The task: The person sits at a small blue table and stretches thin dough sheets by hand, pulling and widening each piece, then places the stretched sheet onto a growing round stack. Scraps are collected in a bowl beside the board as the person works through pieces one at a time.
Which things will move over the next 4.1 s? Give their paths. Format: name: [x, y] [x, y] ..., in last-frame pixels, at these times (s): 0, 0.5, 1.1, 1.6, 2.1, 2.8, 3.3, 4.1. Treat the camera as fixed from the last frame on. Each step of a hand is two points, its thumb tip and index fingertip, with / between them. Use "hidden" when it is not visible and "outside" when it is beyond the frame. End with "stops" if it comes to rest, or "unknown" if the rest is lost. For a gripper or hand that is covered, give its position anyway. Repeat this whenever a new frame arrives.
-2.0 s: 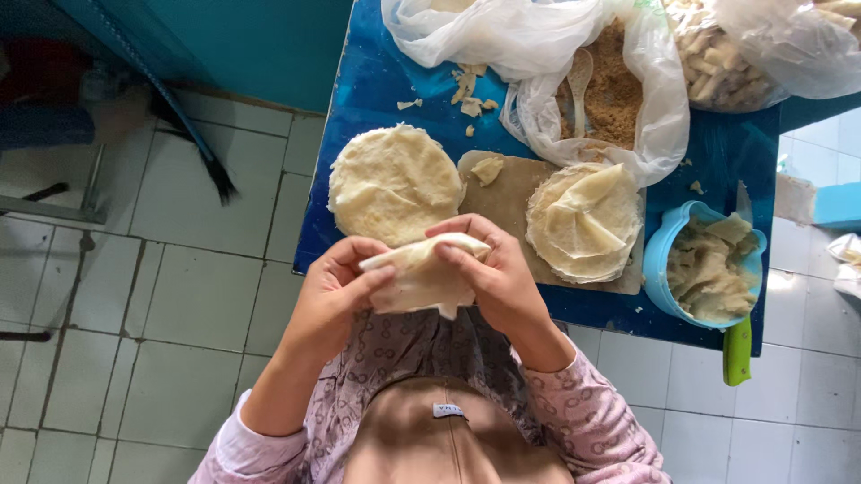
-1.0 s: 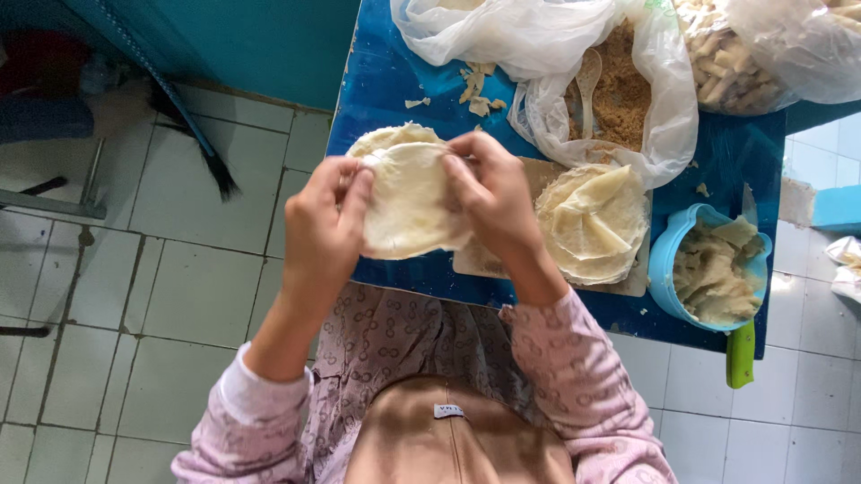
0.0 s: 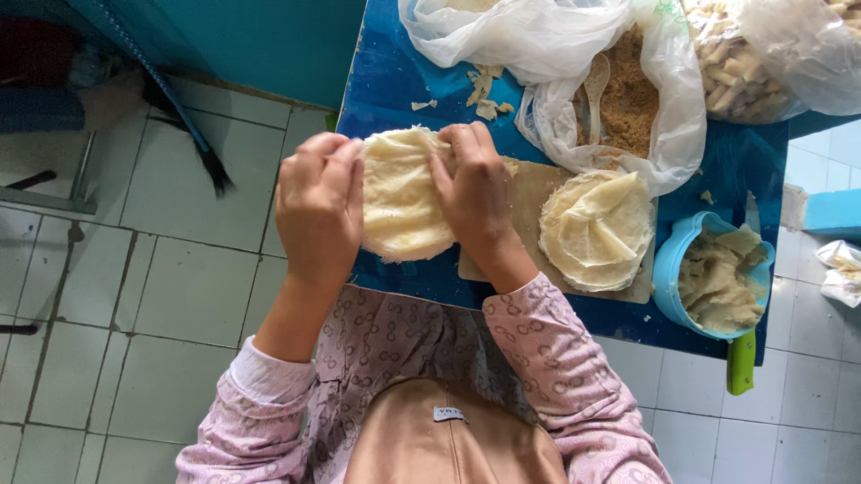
thin round dough sheet: [601, 226] [601, 226] [601, 226] [603, 224] [521, 301] [436, 263] [411, 200] [407, 190]
left hand: [363, 165]/[357, 145] [398, 198]/[393, 152] [396, 165]/[407, 146] [403, 188]/[407, 168] [505, 264]/[523, 266] [397, 252]/[406, 235] [387, 181]/[373, 143] [386, 162]/[383, 131]
right hand: [436, 154]/[445, 138] [431, 158]/[420, 138] [417, 263]/[410, 250] [574, 256]/[580, 248] [587, 257]/[572, 245] [475, 207]/[471, 197] [441, 162]/[442, 157] [448, 154]/[450, 140]

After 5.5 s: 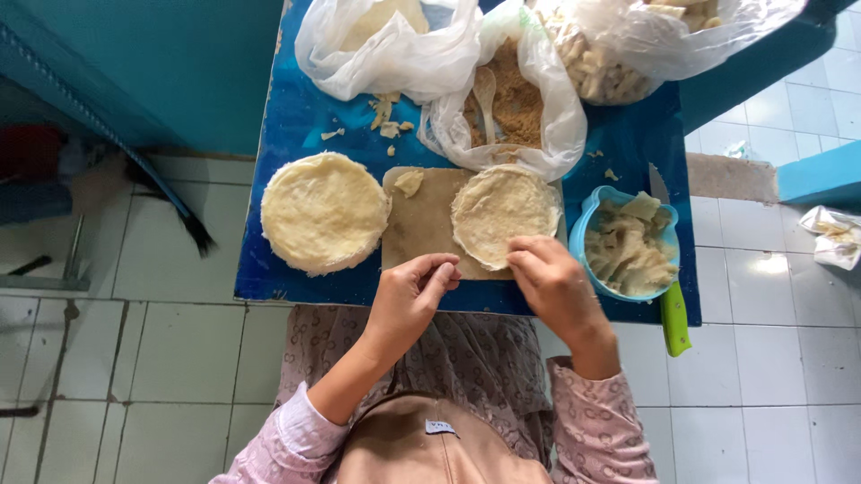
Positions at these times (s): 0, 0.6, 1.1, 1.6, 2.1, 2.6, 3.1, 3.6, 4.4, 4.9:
thin round dough sheet: [506, 215] [468, 222] [471, 222] [471, 234] [471, 230] [467, 236] [465, 234] [461, 252] [564, 224] [422, 282]
small stack of dough sheets: [506, 219] [472, 226] [476, 227] [477, 234] [478, 235] [476, 243] [474, 241] [473, 243] [462, 224] [421, 194]
left hand: [449, 269]/[456, 260] [422, 251]/[425, 233] [446, 267]/[440, 245] [436, 266]/[445, 261] [425, 258]/[437, 244] [414, 267]/[437, 253] [412, 265]/[439, 248] [430, 266]/[440, 241] [408, 226]/[409, 197] [423, 267]/[440, 231]
right hand: [513, 266]/[511, 255] [444, 254]/[443, 246] [456, 254]/[454, 253] [474, 254]/[473, 250] [459, 272]/[462, 265] [433, 274]/[443, 264] [429, 272]/[439, 263] [502, 254]/[506, 252] [643, 201]/[666, 181] [452, 250]/[435, 206]

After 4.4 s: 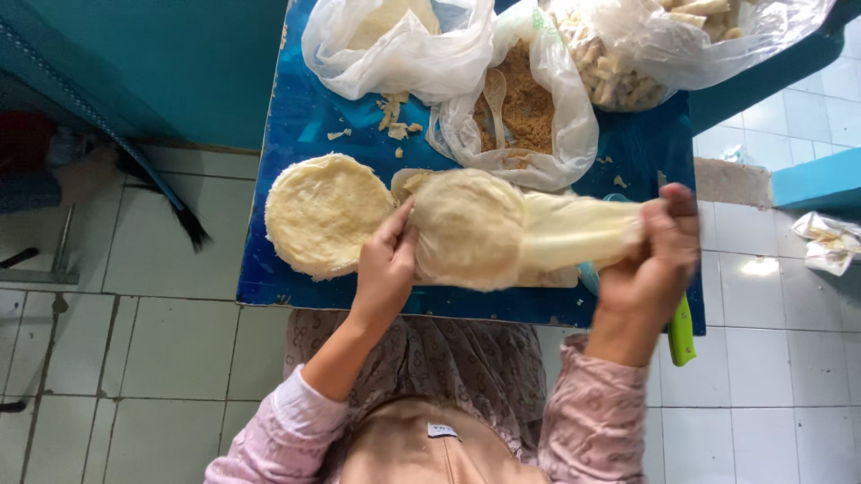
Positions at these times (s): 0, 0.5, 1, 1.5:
thin round dough sheet: [572, 231] [438, 292] [353, 279] [346, 212]
small stack of dough sheets: [467, 229] [432, 200] stops
left hand: [412, 229]/[412, 199] [431, 275]/[448, 237] [315, 280]/[329, 251] [308, 184]/[306, 174]
right hand: [652, 210]/[676, 191] [462, 258]/[446, 213] [391, 269]/[384, 254] [369, 180]/[372, 173]

